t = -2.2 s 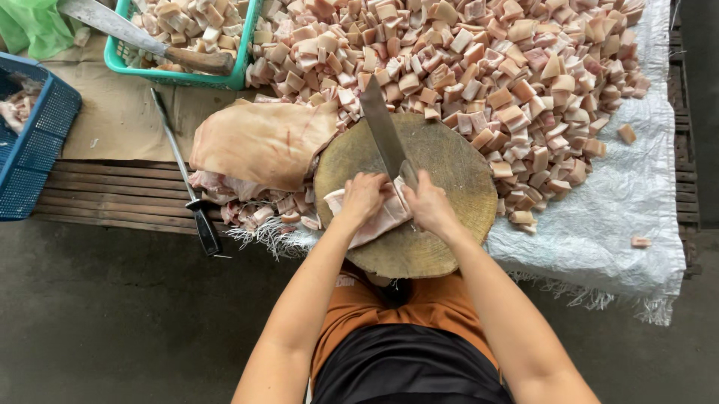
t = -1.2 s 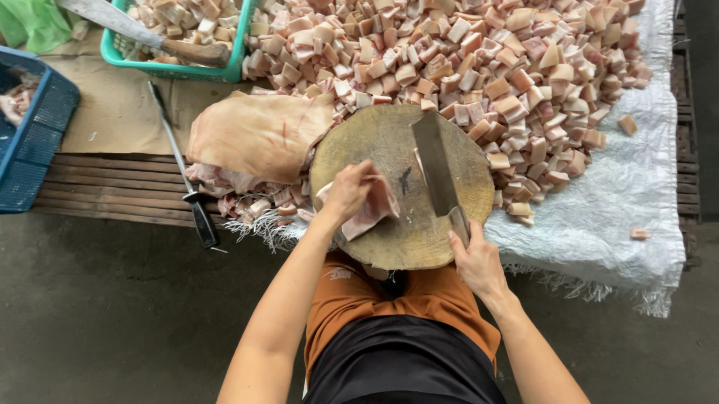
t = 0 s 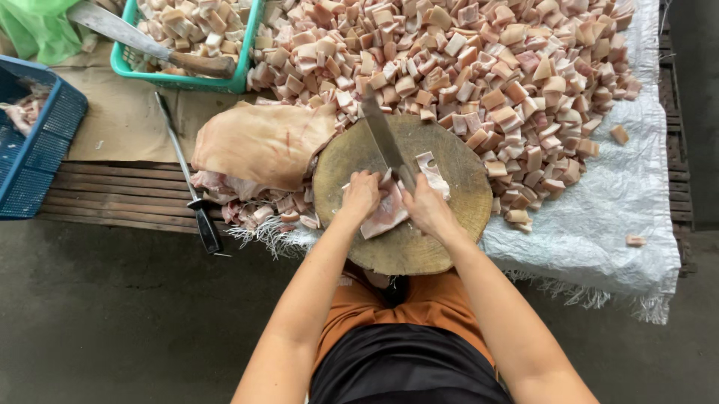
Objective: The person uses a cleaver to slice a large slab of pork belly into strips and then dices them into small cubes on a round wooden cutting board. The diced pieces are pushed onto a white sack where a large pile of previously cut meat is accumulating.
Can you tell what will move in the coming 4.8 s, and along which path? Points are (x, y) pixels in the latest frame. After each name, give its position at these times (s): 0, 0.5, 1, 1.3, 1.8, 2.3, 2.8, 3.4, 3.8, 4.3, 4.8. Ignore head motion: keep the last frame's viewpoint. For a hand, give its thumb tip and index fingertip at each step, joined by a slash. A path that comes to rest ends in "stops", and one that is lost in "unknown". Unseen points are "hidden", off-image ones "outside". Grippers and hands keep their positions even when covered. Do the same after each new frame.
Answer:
cleaver with wooden handle: (384, 139) (402, 146) (406, 183) (426, 174) (429, 116) (380, 168) (404, 145) (404, 187) (401, 198) (414, 182) (387, 159)
left hand: (385, 195)/(382, 182) (369, 204)/(381, 187) (361, 206)/(376, 187) (378, 181)/(381, 168) (337, 166)/(333, 148) (372, 187)/(371, 174) (369, 190)/(368, 176) (358, 191)/(365, 177) (364, 190)/(368, 178) (369, 185)/(367, 174) (328, 172)/(323, 158)
right hand: (405, 191)/(419, 185) (421, 192)/(432, 182) (421, 239)/(436, 229) (441, 233)/(451, 227) (429, 218)/(437, 213) (402, 220)/(415, 208) (424, 202)/(431, 200) (427, 247)/(441, 240) (426, 257)/(441, 248) (430, 240)/(440, 239) (408, 232)/(420, 221)

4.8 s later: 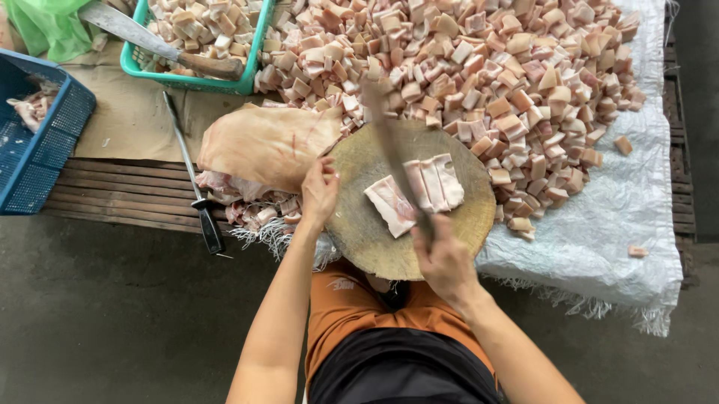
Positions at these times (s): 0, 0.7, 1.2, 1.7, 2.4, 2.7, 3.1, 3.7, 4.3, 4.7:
cleaver with wooden handle: (395, 159) (374, 135) (407, 159) (395, 184) (395, 196) (464, 175) (472, 180) (451, 171) (441, 175) (416, 181)
small piece of pork belly: (391, 205) (394, 207) (389, 209) (378, 239) (347, 199) (401, 175) (428, 182) (420, 182) (415, 184) (405, 181)
left hand: (336, 171)/(331, 158) (382, 196)/(374, 182) (371, 209)/(371, 201) (374, 242)/(372, 235) (335, 198)/(334, 185) (383, 174)/(383, 162) (402, 182)/(396, 178) (402, 183)/(397, 180) (403, 179)/(401, 176) (397, 181)/(393, 174)
right hand: (414, 231)/(426, 221) (398, 188)/(405, 178) (422, 249)/(429, 241) (417, 246)/(423, 244) (418, 252)/(427, 241) (473, 242)/(484, 227) (479, 244)/(491, 231) (466, 234)/(475, 223) (455, 238)/(465, 226) (433, 238)/(448, 230)

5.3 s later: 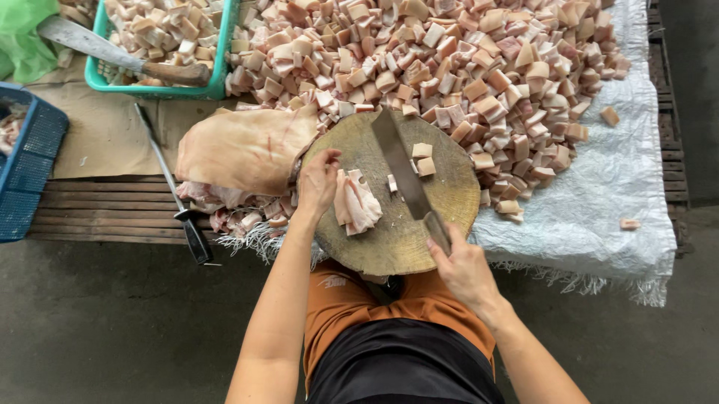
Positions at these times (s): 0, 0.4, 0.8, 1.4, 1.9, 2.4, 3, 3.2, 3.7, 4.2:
cleaver with wooden handle: (403, 171) (439, 183) (446, 180) (444, 134) (430, 158) (408, 175) (398, 177) (453, 157) (478, 171) (400, 183)
pork belly strip: hidden (363, 206) (415, 164) (400, 180) (397, 180) (391, 182) (379, 184) (391, 179) hidden hidden
left hand: (334, 163)/(336, 153) (363, 183)/(351, 177) (399, 165)/(397, 162) (378, 186)/(376, 183) (379, 187)/(379, 182) (379, 186)/(380, 183) (374, 182)/(373, 180) (381, 175)/(379, 171) (422, 146)/(421, 116) (350, 183)/(345, 173)
right hand: (431, 242)/(438, 228) (461, 243)/(470, 233) (461, 245)/(473, 237) (447, 227)/(456, 215) (448, 222)/(460, 212) (430, 233)/(443, 225) (427, 235)/(435, 232) (459, 228)/(467, 222) (468, 233)/(477, 231) (430, 245)/(436, 233)

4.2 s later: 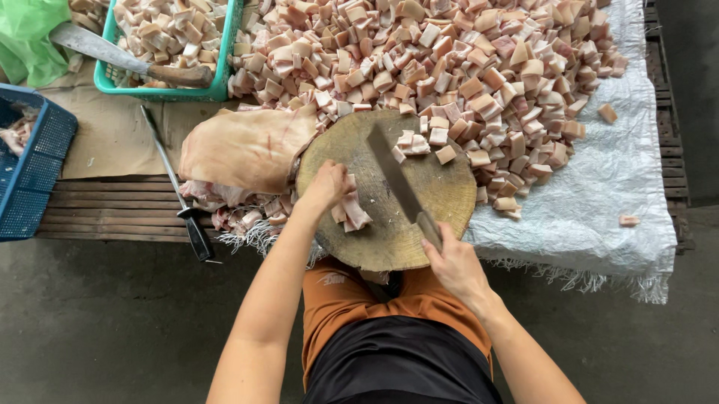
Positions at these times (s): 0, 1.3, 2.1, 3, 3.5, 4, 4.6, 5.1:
cleaver with wooden handle: (397, 180) (411, 169) (419, 152) (387, 200) (443, 170) (446, 110) (436, 108) (422, 164)
pork belly strip: (355, 206) (396, 185) (398, 184) hidden hidden hidden hidden hidden
pork belly strip: hidden hidden (346, 193) (353, 209) (393, 185) stops
left hand: (349, 181)/(344, 171) (376, 185)/(373, 182) (384, 182)/(383, 180) (345, 175)/(343, 173) (380, 174)/(372, 155) (379, 188)/(373, 185) (382, 182)/(376, 180) (384, 183)/(382, 180)
right hand: (426, 241)/(433, 230) (433, 228)/(446, 223) (437, 222)/(448, 216) (422, 257)/(433, 246) (456, 231)/(471, 222) (455, 215)/(466, 204) (451, 208)/(459, 200) (437, 222)/(445, 224)

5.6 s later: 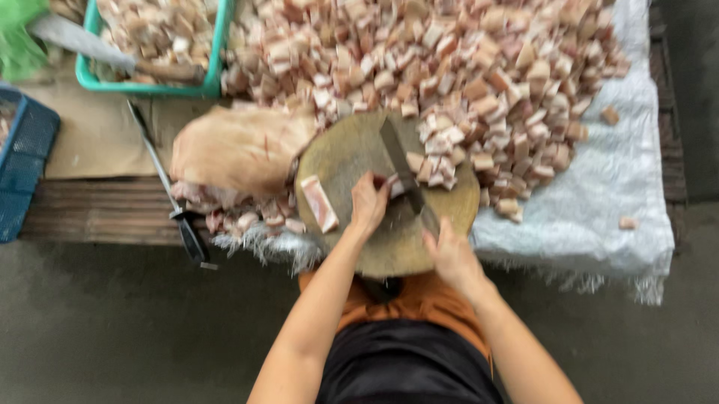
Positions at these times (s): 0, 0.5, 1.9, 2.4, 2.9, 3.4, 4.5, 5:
cleaver with wooden handle: (403, 171) (386, 181) (413, 164) (395, 179) (381, 184) (420, 162) (502, 172) (524, 110)
pork belly strip: (319, 203) (325, 205) (382, 197) (381, 197) (377, 198) hidden hidden hidden
handful of diced pork cubes: hidden (435, 168) (435, 168) (435, 168) (435, 168) (435, 168) (456, 130) (505, 19)
left hand: (387, 182)/(383, 181) (321, 186)/(315, 166) (367, 192)/(363, 191) (369, 192)/(365, 192) (369, 193)/(367, 191) (387, 207)/(382, 196) (450, 174)/(453, 136) (495, 52)/outside
right hand: (424, 230)/(439, 220) (420, 247)/(428, 238) (435, 226)/(444, 218) (418, 237)/(432, 231) (404, 242)/(419, 230) (438, 233)/(443, 226) (490, 235)/(491, 237) (504, 181)/(506, 180)

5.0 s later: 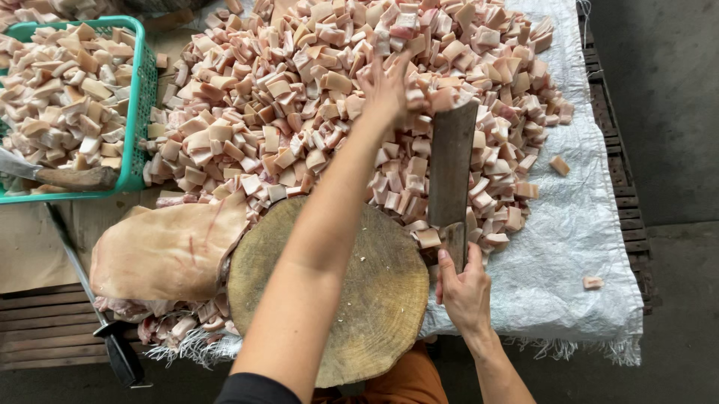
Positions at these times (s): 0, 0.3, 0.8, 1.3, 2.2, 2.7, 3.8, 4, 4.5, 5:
cleaver with wooden handle: (452, 174) (421, 195) (376, 247) (373, 250) (423, 240) (403, 237) (359, 234) (358, 227) (370, 214) (367, 242)
large slab of pork belly: (169, 249) (169, 249) (169, 249) (160, 237) (274, 220) (301, 256) (297, 271) (288, 266) (294, 267) (288, 275)
left hand: (421, 106)/(408, 48) (338, 64)/(350, 52) (205, 250)/(176, 222) (194, 241)/(194, 220) (232, 256)/(217, 216) (271, 276)/(268, 264) (279, 273)/(242, 247) (337, 240)/(310, 203) (346, 239)/(336, 220) (331, 248)/(325, 238)
right hand: (440, 254)/(445, 249) (425, 280)/(431, 273) (399, 317)/(411, 295) (396, 317)/(409, 299) (426, 312)/(438, 298) (414, 312)/(428, 295) (380, 297)/(397, 282) (383, 295)/(397, 281) (393, 283)/(406, 264) (391, 314)/(404, 293)

